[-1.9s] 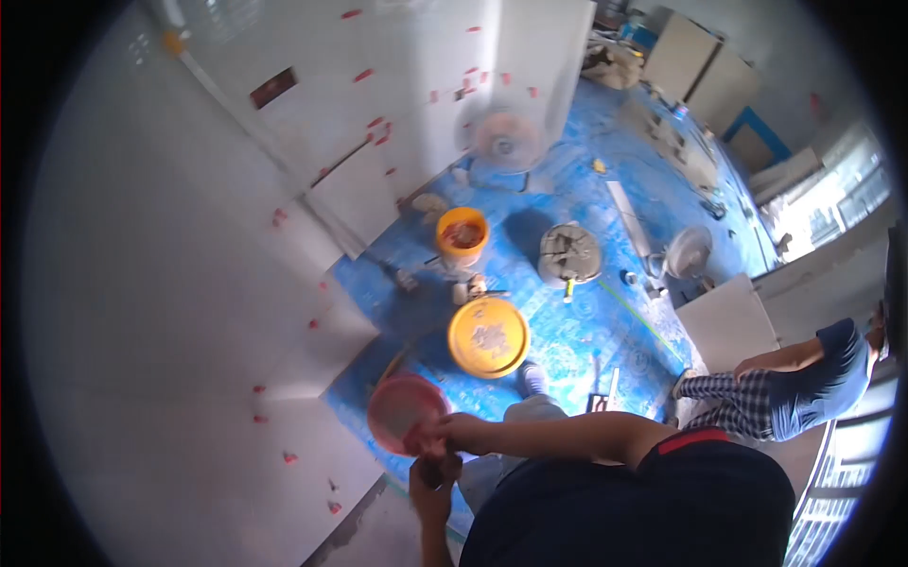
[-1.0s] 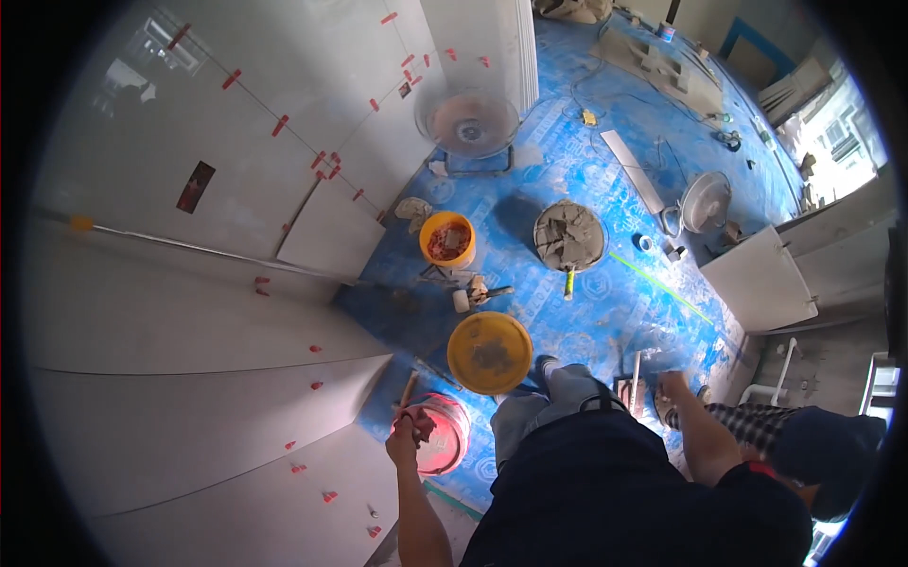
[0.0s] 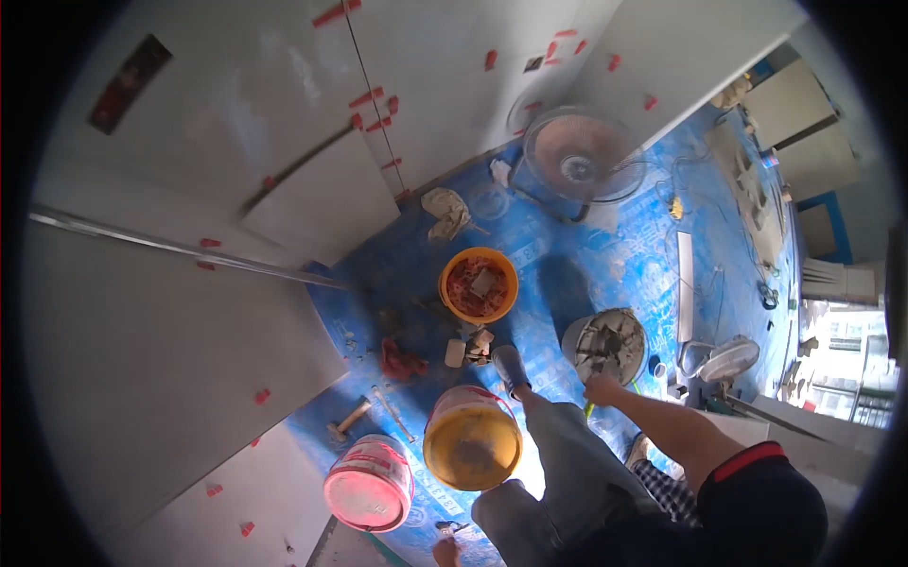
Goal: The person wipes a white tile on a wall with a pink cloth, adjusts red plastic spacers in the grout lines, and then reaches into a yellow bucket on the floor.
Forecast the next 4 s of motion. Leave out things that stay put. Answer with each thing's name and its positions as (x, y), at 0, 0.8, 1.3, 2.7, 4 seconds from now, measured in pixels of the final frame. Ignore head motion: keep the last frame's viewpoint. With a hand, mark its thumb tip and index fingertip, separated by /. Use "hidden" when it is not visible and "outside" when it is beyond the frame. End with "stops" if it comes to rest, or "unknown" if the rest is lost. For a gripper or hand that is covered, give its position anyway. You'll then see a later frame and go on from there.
bunch of clear tile clips: hidden hidden (510, 295) outside hidden
left hand: (461, 542)/(452, 541) (563, 540)/(560, 539) (552, 533)/(549, 534) outside unknown
right hand: (583, 396)/(595, 395) (493, 301)/(496, 289) (501, 297)/(505, 294) outside unknown

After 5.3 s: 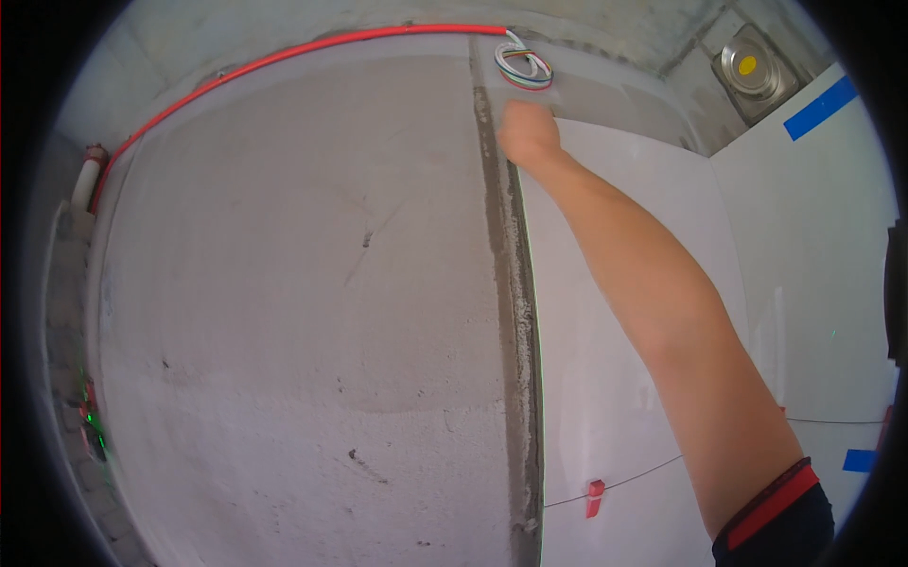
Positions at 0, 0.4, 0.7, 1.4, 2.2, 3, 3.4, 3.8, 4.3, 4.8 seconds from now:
clear plastic tile clip: hidden hidden hidden hidden (526, 238) (526, 267) (524, 275) (527, 287) (528, 298) (528, 298)
right hand: (505, 129)/(511, 125) (478, 158)/(501, 155) outside outside (557, 238)/(533, 231) (554, 259)/(543, 262) (547, 267)/(538, 274) (554, 282)/(542, 288) outside outside

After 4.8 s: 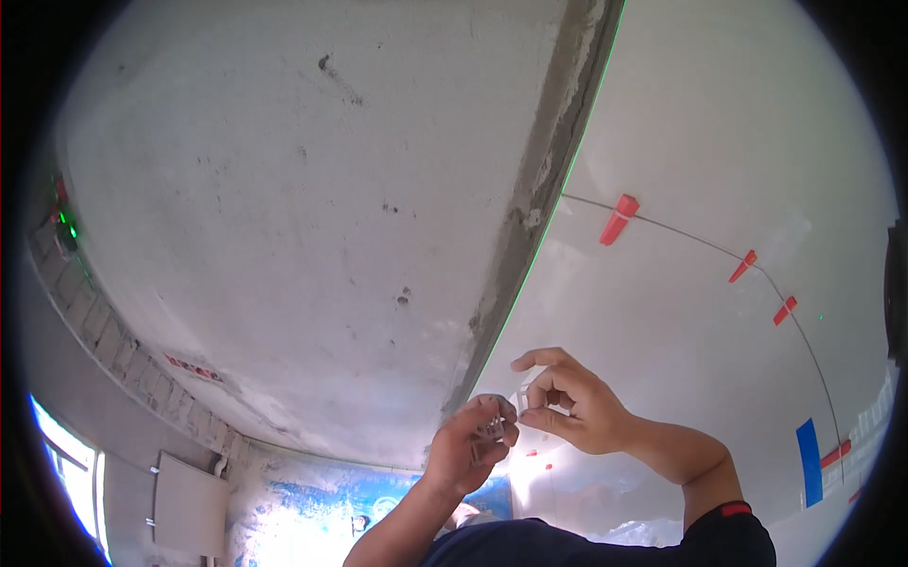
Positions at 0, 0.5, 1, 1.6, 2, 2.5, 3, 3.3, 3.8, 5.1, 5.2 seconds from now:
bunch of clear tile clips: (492, 428) (482, 410) (475, 434) (461, 446) (456, 456) (473, 449) (490, 441) (499, 429) (452, 296) (486, 386) (487, 411)
clear plastic tile clip: (522, 401) (509, 401) (554, 137) (558, 152) (561, 150) stops
clear plastic tile clip: hidden hidden hidden hidden hidden hidden hidden hidden (504, 267) (531, 245) (531, 245)
left hand: (489, 403)/(503, 412) (488, 416)/(488, 415) (481, 438)/(489, 436) (471, 445)/(480, 448) (468, 457)/(470, 445) (500, 487)/(504, 438) (500, 455)/(505, 431) (513, 433)/(515, 420) (482, 280)/(476, 290) (508, 383)/(499, 379) (516, 408)/(504, 406)
right hand: (528, 416)/(535, 403) (507, 407)/(500, 392) (581, 139)/(569, 137) (600, 152)/(587, 160) (599, 161)/(579, 160) (503, 486)/(494, 467) (532, 452)/(530, 436) (527, 440)/(527, 428) (546, 438)/(544, 418) (535, 467)/(531, 459) (538, 457)/(533, 449)

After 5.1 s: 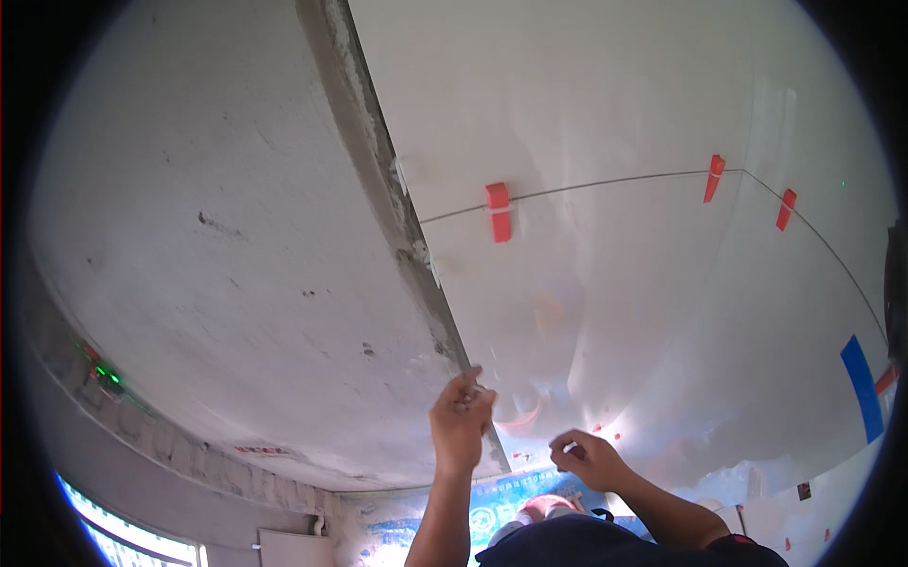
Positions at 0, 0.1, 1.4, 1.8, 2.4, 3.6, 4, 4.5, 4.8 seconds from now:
bunch of clear tile clips: (470, 397) (480, 419) hidden hidden hidden hidden hidden hidden hidden
clear plastic tile clip: hidden hidden hidden hidden hidden (528, 472) (527, 466) (486, 422) (489, 417)
left hand: (489, 389)/(483, 386) (507, 410)/(498, 409) (479, 387)/(476, 390) (480, 386)/(477, 387) (483, 388)/(478, 388) (550, 464)/(543, 461) (538, 460)/(539, 461) (495, 420)/(494, 420) (498, 421)/(497, 420)
right hand: (555, 458)/(556, 449) (551, 449)/(550, 441) (597, 449)/(596, 453) (606, 461)/(606, 464) (585, 472)/(588, 475) (548, 469)/(547, 464) (550, 459)/(547, 457) (586, 489)/(589, 485) (596, 495)/(599, 493)

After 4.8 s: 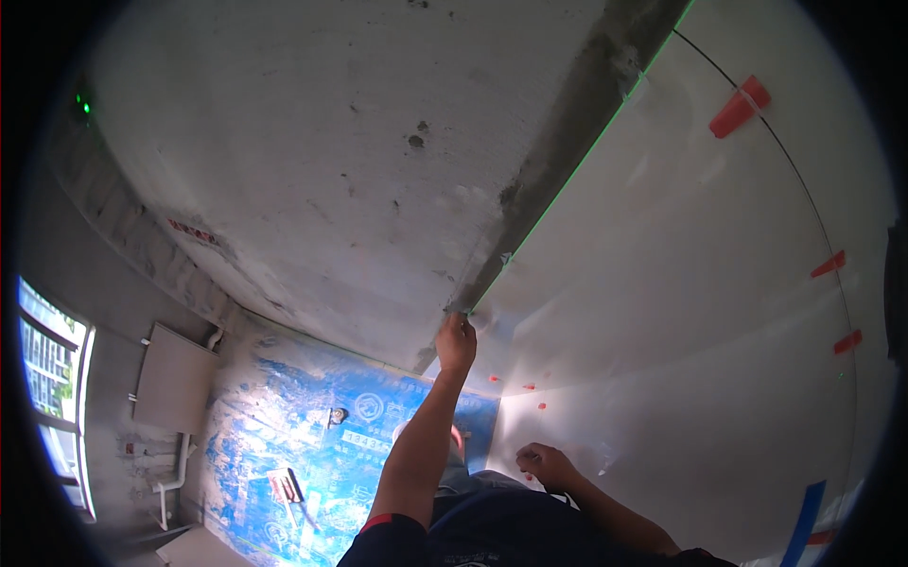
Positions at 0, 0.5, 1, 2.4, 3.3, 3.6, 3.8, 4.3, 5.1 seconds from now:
clear plastic tile clip: hidden hidden (413, 407) (420, 371) (445, 341) hidden hidden hidden hidden
left hand: (465, 323)/(464, 321) (438, 343)/(431, 352) (406, 405)/(414, 404) (424, 370)/(420, 372) (447, 342)/(445, 340) (436, 332)/(435, 327) (449, 331)/(443, 320) (406, 461)/(402, 456) (353, 538)/(348, 532)
right hand: (520, 460)/(521, 458) (494, 444)/(497, 440) (414, 414)/(411, 416) (403, 531)/(404, 532) (400, 549)/(400, 548) (372, 555)/(373, 557) (382, 546)/(378, 545) (387, 564)/(387, 566) outside

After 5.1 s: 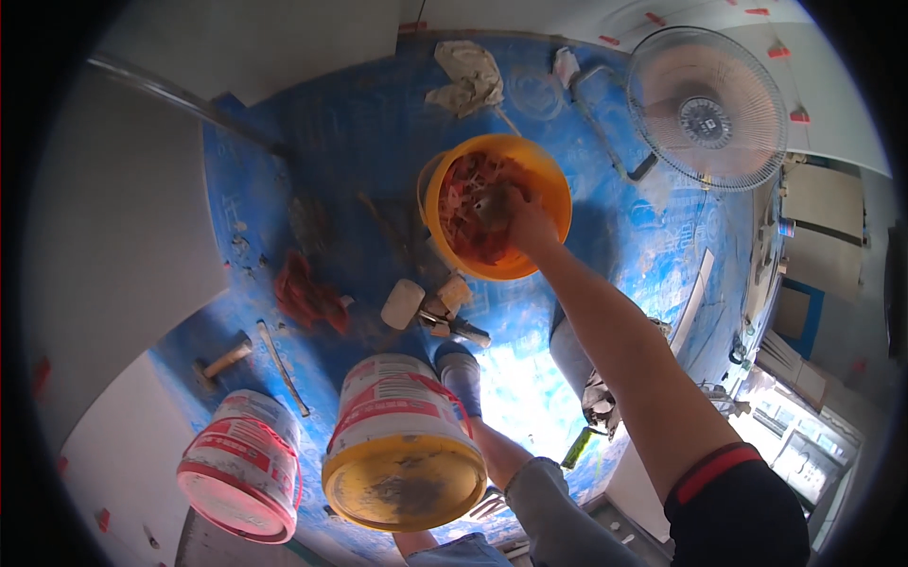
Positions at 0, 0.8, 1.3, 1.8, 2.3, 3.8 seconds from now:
clear plastic tile clip: hidden (547, 239) (403, 508) (285, 553) (250, 558) (171, 557)
left hand: outside (446, 558)/(447, 554) (357, 550)/(340, 523) outside/(260, 564) outside outside
right hand: (517, 219)/(514, 192) (551, 249)/(547, 227) (383, 551)/(372, 517) outside/(256, 564) outside outside

